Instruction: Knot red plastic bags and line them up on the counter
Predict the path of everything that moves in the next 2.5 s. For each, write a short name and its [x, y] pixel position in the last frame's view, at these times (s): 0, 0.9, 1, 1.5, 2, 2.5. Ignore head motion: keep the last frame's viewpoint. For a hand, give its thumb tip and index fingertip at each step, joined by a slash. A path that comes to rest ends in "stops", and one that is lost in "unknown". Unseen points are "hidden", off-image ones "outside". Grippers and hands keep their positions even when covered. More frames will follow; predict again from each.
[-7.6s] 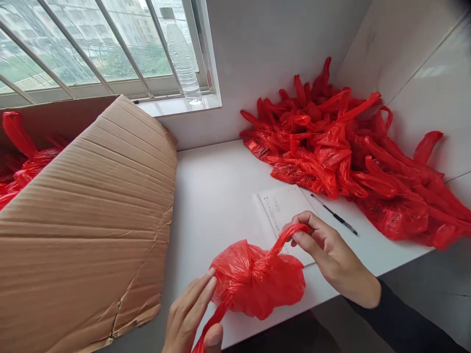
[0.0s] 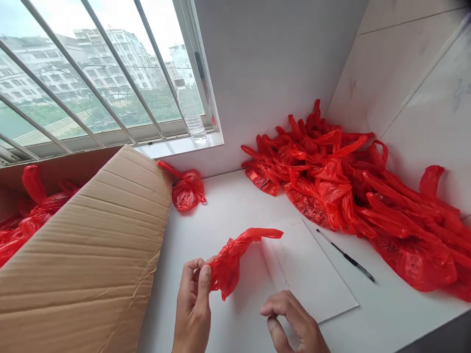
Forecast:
red plastic bag: [228, 265] outside [232, 352] [231, 351] [238, 343] outside
left hand: [209, 266]/[209, 269] [218, 345]/[220, 351] [214, 343]/[217, 349] [209, 347]/outside [223, 352]/[228, 319] [222, 351]/outside

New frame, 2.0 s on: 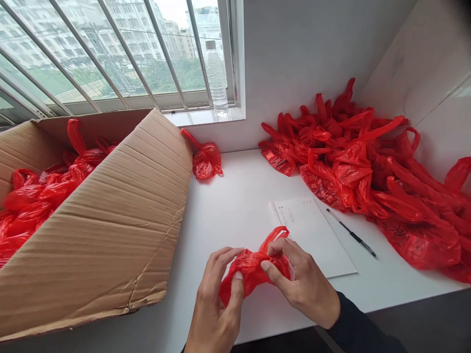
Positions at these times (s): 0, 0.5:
left hand: [240, 272]/[243, 254] [241, 268]/[244, 276]
right hand: [268, 261]/[269, 261] [280, 260]/[282, 268]

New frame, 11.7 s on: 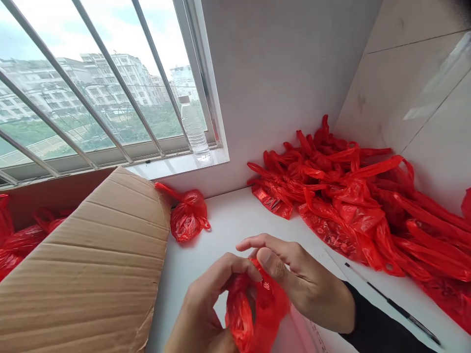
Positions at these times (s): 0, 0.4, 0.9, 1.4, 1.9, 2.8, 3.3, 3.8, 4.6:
red plastic bag: [259, 309] [264, 314] [261, 309] [251, 283] [246, 248] [242, 316] [237, 322] [238, 321] [227, 226]
left hand: [256, 299]/[257, 291] [229, 272]/[249, 251] [234, 279]/[242, 244] [209, 249]/[204, 277] [192, 235]/[196, 251] [225, 257]/[224, 248] [226, 292]/[228, 272] [230, 294]/[222, 267] [240, 231]/[229, 216]
right hand: [261, 254]/[240, 248] [249, 268]/[237, 267] [258, 252]/[263, 266] [265, 239]/[288, 255] [276, 225]/[295, 244] [242, 271]/[237, 261] [231, 303]/[228, 272] [235, 282]/[229, 265] [267, 243]/[265, 230]

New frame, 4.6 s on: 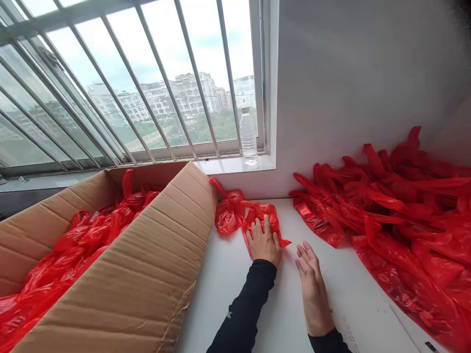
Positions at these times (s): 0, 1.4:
red plastic bag: [262, 226] [251, 212]
left hand: [274, 235]/[266, 217] [252, 215]/[243, 204]
right hand: [304, 257]/[303, 242] [293, 254]/[294, 242]

